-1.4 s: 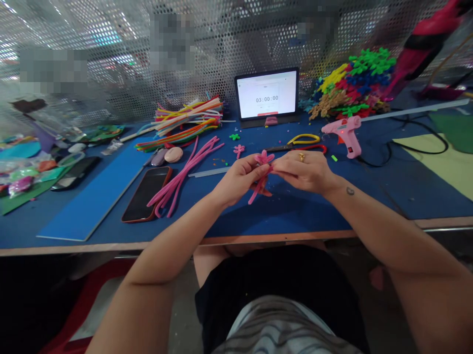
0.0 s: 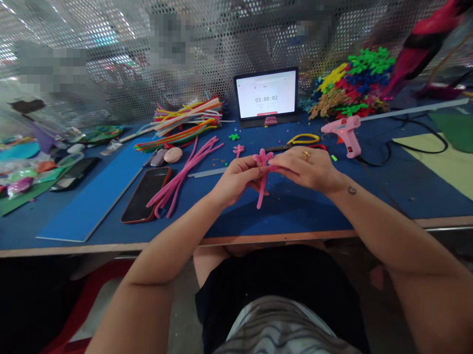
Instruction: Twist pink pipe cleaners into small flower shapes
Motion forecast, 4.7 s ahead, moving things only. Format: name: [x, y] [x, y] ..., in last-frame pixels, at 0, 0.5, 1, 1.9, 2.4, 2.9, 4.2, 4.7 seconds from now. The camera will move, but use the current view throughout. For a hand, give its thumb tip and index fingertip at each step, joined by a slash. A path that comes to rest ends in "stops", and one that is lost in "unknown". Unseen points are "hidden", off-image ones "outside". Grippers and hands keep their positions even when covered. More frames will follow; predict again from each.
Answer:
pink pipe cleaner flower: [263, 161] [266, 162] [272, 170] [269, 164] [268, 165] [269, 166] [258, 160] [261, 165]
left hand: [272, 170]/[266, 172] [274, 173]/[268, 177] [272, 178]/[268, 185] [273, 175]/[266, 182] [274, 176]/[274, 181] [273, 178]/[273, 183] [268, 164]/[259, 169] [272, 172]/[262, 177]
right hand: [277, 170]/[270, 167] [279, 171]/[270, 175] [269, 176]/[275, 184] [271, 172]/[279, 185] [271, 170]/[283, 184] [272, 170]/[285, 192] [262, 174]/[267, 178] [270, 166]/[279, 177]

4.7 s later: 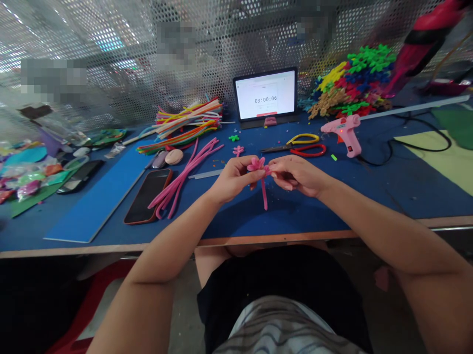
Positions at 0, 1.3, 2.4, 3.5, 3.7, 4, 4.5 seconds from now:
left hand: [270, 173]/[261, 177] [267, 162]/[260, 168] [269, 165]/[262, 166] [273, 171]/[265, 172] stops
right hand: [268, 167]/[277, 177] [265, 171]/[270, 175] [270, 170]/[269, 171] [273, 174]/[274, 177] [273, 174]/[274, 177] [273, 173]/[272, 175] [273, 171]/[270, 172]

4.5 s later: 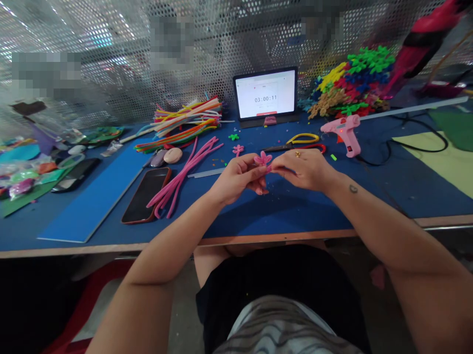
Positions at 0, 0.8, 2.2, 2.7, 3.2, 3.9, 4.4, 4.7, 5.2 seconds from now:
pink pipe cleaner flower: [264, 161] [262, 164] [269, 165] [265, 166] [269, 167] [269, 174] [268, 171] [268, 165] [260, 161]
left hand: [273, 169]/[263, 171] [266, 157]/[265, 172] [264, 173]/[261, 180] [271, 177]/[265, 181] [268, 175]/[263, 181] [279, 184]/[270, 187] [276, 177]/[275, 178] [270, 171]/[265, 170] [264, 163]/[260, 165]
right hand: [273, 170]/[271, 172] [274, 169]/[269, 167] [268, 172]/[272, 180] [277, 174]/[270, 179] [266, 171]/[273, 180] [266, 174]/[277, 179] [265, 170]/[274, 177] [273, 153]/[276, 172] [265, 174]/[266, 180]

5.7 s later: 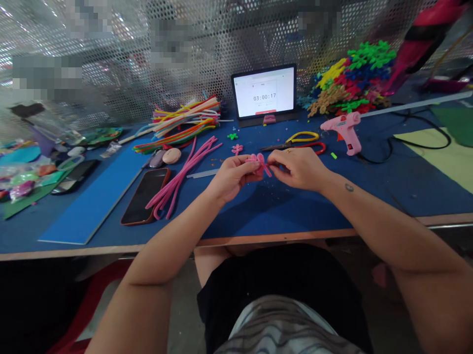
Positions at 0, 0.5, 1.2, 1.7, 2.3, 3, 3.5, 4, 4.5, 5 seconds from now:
pink pipe cleaner flower: [259, 162] [259, 162] [257, 161] [259, 172] [262, 168] [259, 164] [256, 169] [260, 163] stops
left hand: [264, 162]/[260, 167] [268, 165]/[261, 166] [267, 165]/[260, 169] [263, 158]/[262, 178] [267, 174]/[264, 177] [267, 170]/[262, 175] [256, 155]/[263, 170] [262, 168]/[260, 173] [262, 156]/[259, 171] [257, 167]/[258, 171]
right hand: [271, 167]/[271, 167] [269, 163]/[272, 168] [266, 161]/[273, 178] [269, 171]/[265, 172] [268, 165]/[278, 183] [268, 166]/[269, 170] [269, 166]/[268, 171] [264, 164]/[273, 181] [269, 164]/[267, 167] [262, 167]/[264, 184]

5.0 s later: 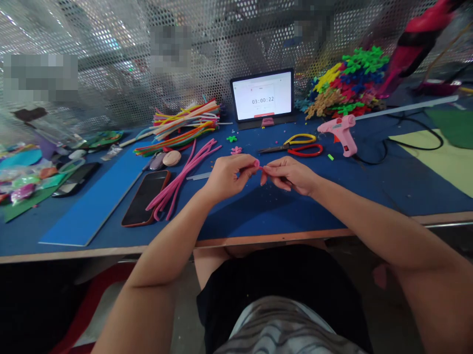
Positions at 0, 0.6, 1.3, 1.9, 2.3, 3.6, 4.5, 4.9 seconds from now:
pink pipe cleaner flower: [256, 165] [254, 156] [263, 169] [265, 168] [263, 165] [264, 173] [262, 175] [268, 174]
left hand: [256, 168]/[256, 173] [259, 161]/[251, 162] [271, 175]/[267, 178] [266, 175]/[262, 177] [271, 171]/[261, 175] [271, 180]/[263, 179] [269, 178]/[263, 181] [273, 177]/[268, 179]
right hand: [261, 169]/[263, 185] [257, 170]/[255, 184] [264, 167]/[269, 171] [263, 166]/[270, 174] [264, 161]/[269, 172] [268, 167]/[275, 174] [266, 168]/[273, 173] [266, 166]/[261, 168]

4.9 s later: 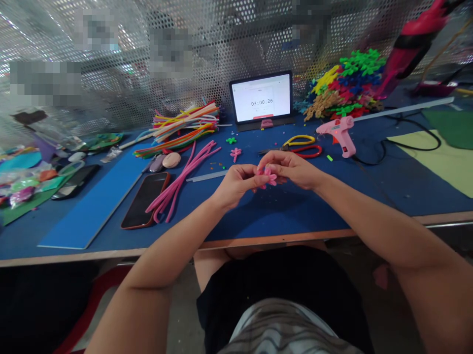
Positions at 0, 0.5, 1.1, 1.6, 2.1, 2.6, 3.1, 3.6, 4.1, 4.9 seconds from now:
pink pipe cleaner flower: [268, 175] [268, 178] [261, 162] [259, 167] [262, 162] [259, 164] [264, 171] [265, 170] [265, 173] [265, 175]
left hand: [272, 178]/[268, 181] [273, 180]/[264, 182] [263, 164]/[256, 168] [268, 171]/[261, 172] [266, 168]/[262, 170] [270, 173]/[261, 172] [273, 183]/[265, 181] [270, 179]/[261, 179] [270, 181]/[263, 181] [271, 184]/[262, 184]
right hand: [265, 167]/[260, 169] [266, 171]/[267, 173] [263, 162]/[266, 172] [263, 168]/[269, 179] [267, 157]/[274, 173] [261, 167]/[265, 175] [263, 174]/[274, 179] [261, 167]/[269, 176] [270, 174]/[266, 173] [269, 175]/[264, 175]

